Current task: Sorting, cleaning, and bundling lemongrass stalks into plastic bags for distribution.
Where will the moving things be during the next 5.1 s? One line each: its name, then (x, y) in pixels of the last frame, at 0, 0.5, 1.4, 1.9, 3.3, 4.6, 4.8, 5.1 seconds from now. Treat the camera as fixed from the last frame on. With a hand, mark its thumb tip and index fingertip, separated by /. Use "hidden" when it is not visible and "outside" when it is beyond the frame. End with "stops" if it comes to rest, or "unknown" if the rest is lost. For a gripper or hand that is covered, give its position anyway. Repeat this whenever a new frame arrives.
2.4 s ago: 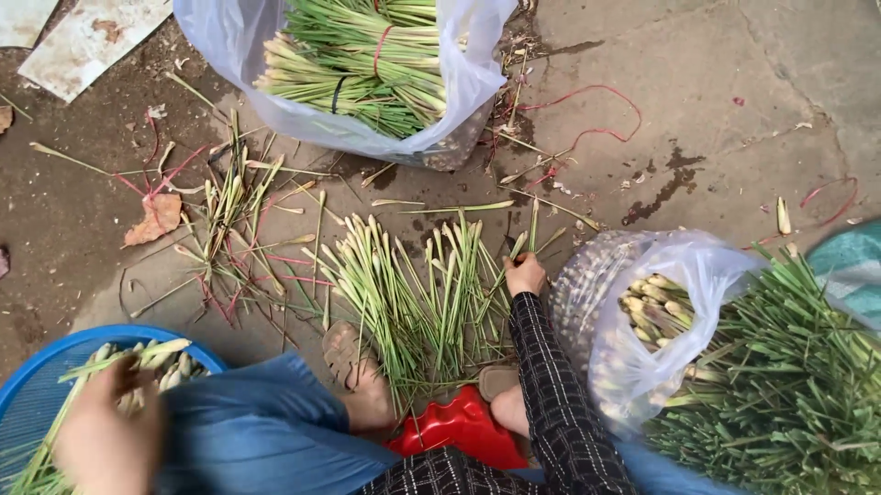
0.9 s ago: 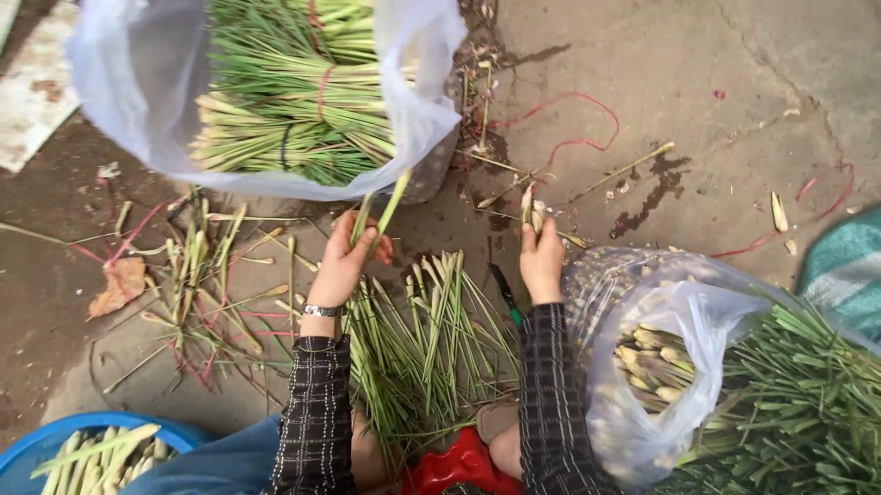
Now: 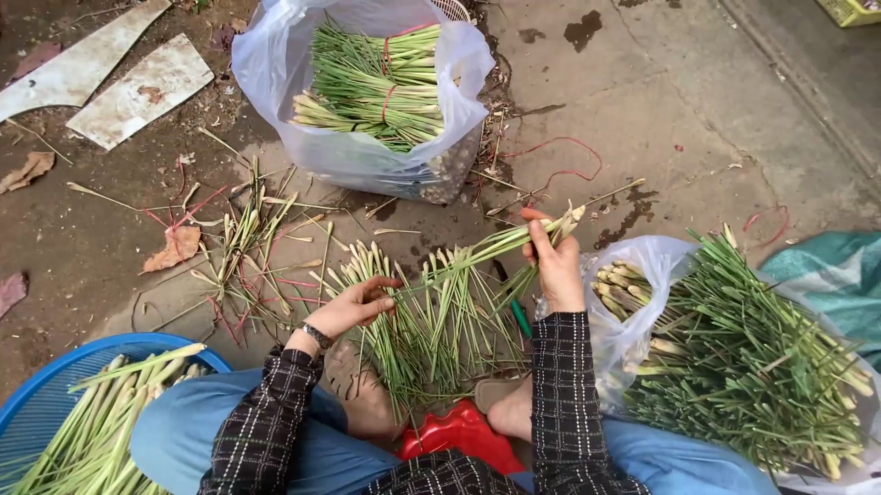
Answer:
small handful of lemongrass stalks: (502, 243) (506, 244) (596, 254) hidden hidden hidden hidden hidden
thick bunch of loose lemongrass: (452, 319) (452, 319) (452, 319) (453, 306) (487, 307) (452, 297) (464, 294) (458, 307)
left hand: (391, 302)/(399, 286) (367, 268)/(364, 271) (239, 235)/(218, 223) (454, 313)/(430, 300) (463, 291)/(446, 286) (173, 372)/(179, 368) (214, 353)/(215, 345) (374, 294)/(354, 309)
right hand: (535, 221)/(525, 211) (558, 224)/(545, 222) (625, 232)/(608, 234) (457, 278)/(482, 274) (481, 267)/(480, 272) (442, 270)/(444, 269) (449, 276)/(455, 277) (446, 287)/(467, 285)

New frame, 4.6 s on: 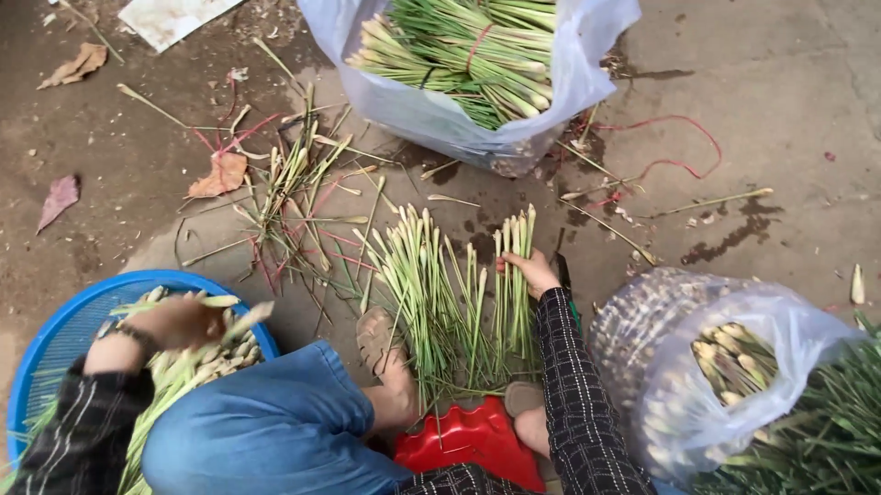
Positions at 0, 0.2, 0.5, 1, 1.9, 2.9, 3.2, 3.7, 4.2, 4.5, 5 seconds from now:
thick bunch of loose lemongrass: (513, 289) (526, 287) (513, 291) (489, 270) (518, 291) (559, 263) (558, 289) (561, 271) (577, 353) (605, 349) (641, 349)
left hand: (222, 329)/(228, 324) (263, 312)/(265, 301) (429, 267)/(405, 276) (500, 305)/(489, 270) (503, 312)/(501, 283) (567, 294)/(568, 256) (571, 334)/(576, 246) (575, 286)/(575, 264) (512, 424)/(569, 433) (564, 417)/(556, 288) (562, 335)/(616, 282)
right hand: (508, 256)/(509, 254) (513, 262)/(519, 264) (503, 266)/(526, 268) (477, 255)/(501, 256) (500, 288)/(519, 269) (561, 281)/(541, 280) (564, 294)/(552, 284) (586, 306)/(550, 306) (575, 321)/(562, 310) (576, 332)/(589, 309) outside

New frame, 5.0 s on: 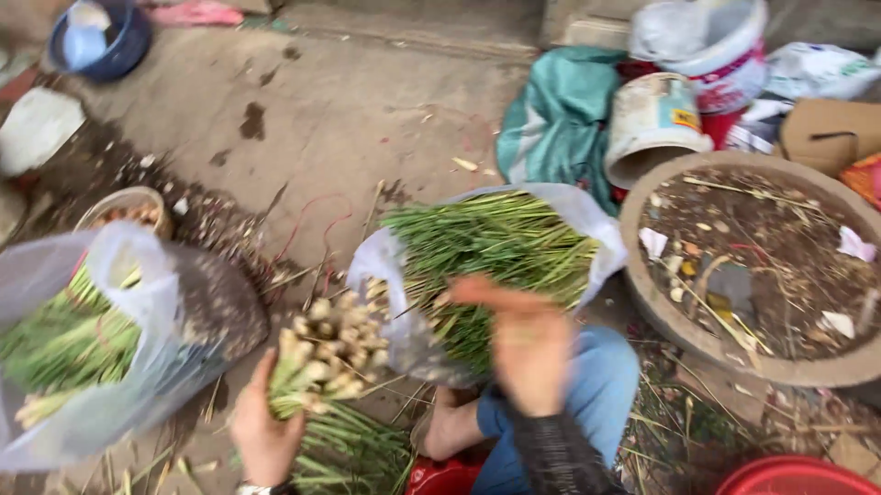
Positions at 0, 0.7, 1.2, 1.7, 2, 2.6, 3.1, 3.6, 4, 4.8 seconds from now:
thick bunch of loose lemongrass: (319, 364) (424, 240) (460, 162) (454, 235) (471, 208) (471, 231) (478, 223) (500, 237) (500, 237) hidden
slim bunch of loose lemongrass: (344, 447) (344, 447) (344, 447) (344, 447) (344, 447) (344, 447) (344, 447) (344, 447) (344, 447) (378, 462)
plastic bag of loose lemongrass: (482, 275) (482, 275) (482, 275) (482, 275) (482, 275) (473, 296) (475, 290) (534, 287) stops
left hand: (305, 406)/(265, 356) (409, 266)/(408, 235) (462, 181)/(458, 171) (438, 247)/(448, 238) (447, 225)/(459, 213) (456, 220)/(473, 204) (483, 208)/(481, 213) (482, 276)/(477, 240) (261, 417)/(255, 415) (339, 464)/(332, 474)
right hand: (541, 313)/(504, 299) (440, 280)/(455, 240) (443, 286)/(459, 238) (476, 302)/(474, 259) (455, 316)/(464, 263) (571, 229)/(596, 214) (603, 192)/(600, 195) (491, 246)/(494, 219) (494, 249)/(504, 217) (390, 427)/(394, 417)

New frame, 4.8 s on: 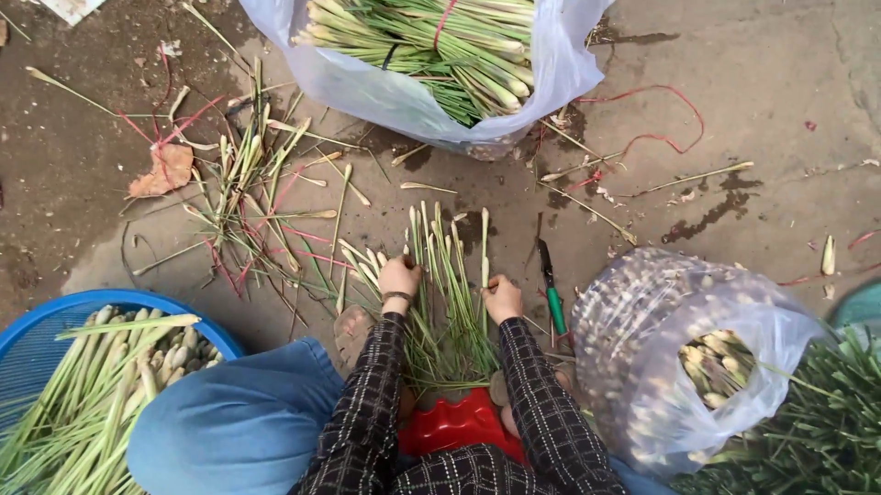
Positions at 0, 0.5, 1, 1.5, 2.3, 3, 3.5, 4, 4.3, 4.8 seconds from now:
slim bunch of loose lemongrass: (443, 296) (443, 299) (438, 288) (454, 268) (466, 243) (451, 260) (515, 341) (638, 364) (526, 395) (579, 369)
left hand: (423, 266)/(411, 265) (425, 252)/(419, 247) (416, 282)/(409, 276) (427, 293)/(419, 285) (478, 267)/(477, 245) (458, 265)/(454, 242) (483, 408)/(525, 390) (402, 303)/(398, 294) (501, 265)/(501, 250) (515, 380)/(479, 230)
right hand: (482, 291)/(490, 287) (474, 235)/(477, 225) (436, 260)/(461, 263) (446, 281)/(464, 262) (474, 261)/(467, 255) (473, 286)/(484, 252) (558, 247)/(532, 230) (629, 282)/(646, 265) (503, 325)/(509, 301) (536, 313)/(552, 292)

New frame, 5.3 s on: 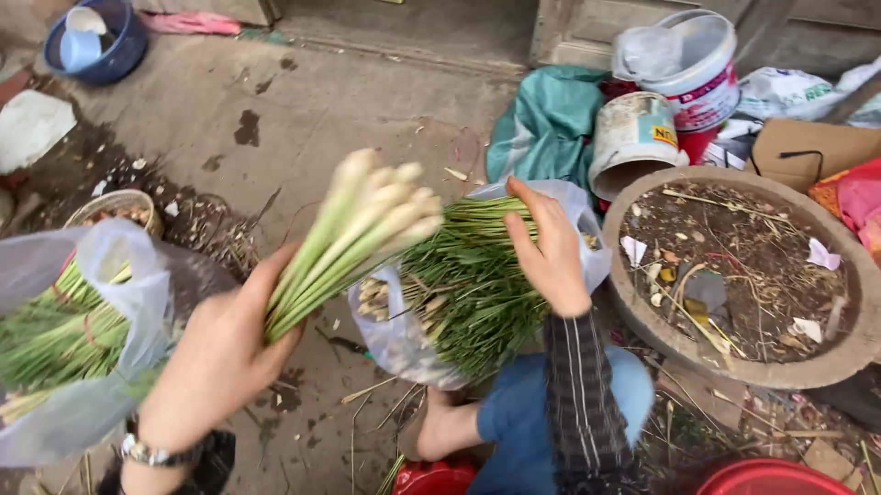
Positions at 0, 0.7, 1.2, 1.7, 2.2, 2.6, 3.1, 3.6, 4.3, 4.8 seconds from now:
slim bunch of loose lemongrass: (310, 275) (455, 208) (456, 226) (474, 220) (474, 220) (474, 220) (474, 220) (474, 220) hidden hidden
plastic bag of loose lemongrass: (475, 282) (475, 282) (475, 282) (475, 282) (475, 282) (498, 256) (492, 247) (332, 294) stops
plastic bag of tied lemongrass bundles: (90, 337) (90, 337) (90, 337) (90, 337) (90, 337) (90, 337) (90, 337) (90, 337) (79, 368) (127, 347)
red-tied lemongrass bundle: (83, 334) (83, 334) (83, 334) (83, 334) (83, 334) (83, 334) (83, 334) (83, 334) (83, 334) (150, 344)
left hand: (291, 328)/(295, 247) (492, 214)/(484, 208) (526, 248)/(500, 194) (487, 264)/(489, 228) (479, 226)/(481, 202) (421, 350)/(385, 325) (427, 289)/(399, 270) (310, 372)/(304, 350) (74, 454)/(68, 440) (101, 425)/(77, 406)
right hand: (499, 226)/(499, 192) (446, 266)/(453, 236) (507, 303)/(508, 257) (486, 305)/(500, 251) (471, 274)/(496, 224) (426, 334)/(452, 276) (411, 268)/(442, 227) (377, 352)/(381, 291) outside (133, 373)/(106, 330)

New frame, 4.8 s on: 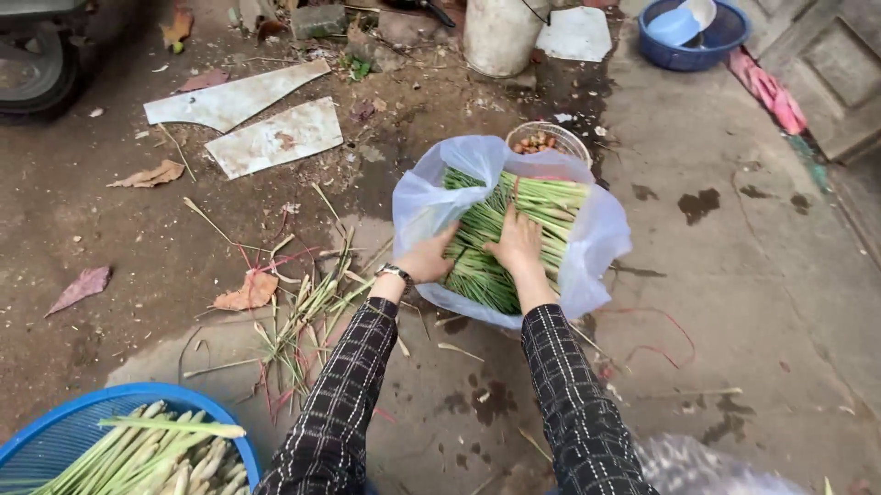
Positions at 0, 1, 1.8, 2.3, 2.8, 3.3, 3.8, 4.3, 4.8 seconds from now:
plastic bag of tied lemongrass bundles: (509, 234) (502, 219) (502, 219) (506, 221) (489, 226) (502, 232) stops
red-tied lemongrass bundle: (512, 245) (311, 205) (225, 329) stops
black-tied lemongrass bundle: (479, 279) (479, 279) (480, 257) (494, 237) (734, 195) (696, 354) (671, 335) stops
red-tied lemongrass bundle: (516, 197) (516, 197) (516, 197) (516, 197) (516, 197) (507, 207) (518, 215) (513, 215) (509, 213)
left hand: (453, 262)/(454, 228) (332, 231)/(270, 176) (409, 264)/(412, 228) (408, 231)/(401, 195) (427, 284)/(443, 278) (482, 235)/(496, 219) (513, 248)/(548, 188) (503, 249)/(504, 218) (470, 180)/(452, 141)
right hand: (486, 247)/(512, 206) (340, 277)/(356, 149) (442, 285)/(456, 232) (481, 264)/(485, 209) (708, 222)/(724, 235) (691, 365)/(680, 344) (680, 338)/(654, 316) (525, 240)/(526, 214) (482, 224)/(502, 187)

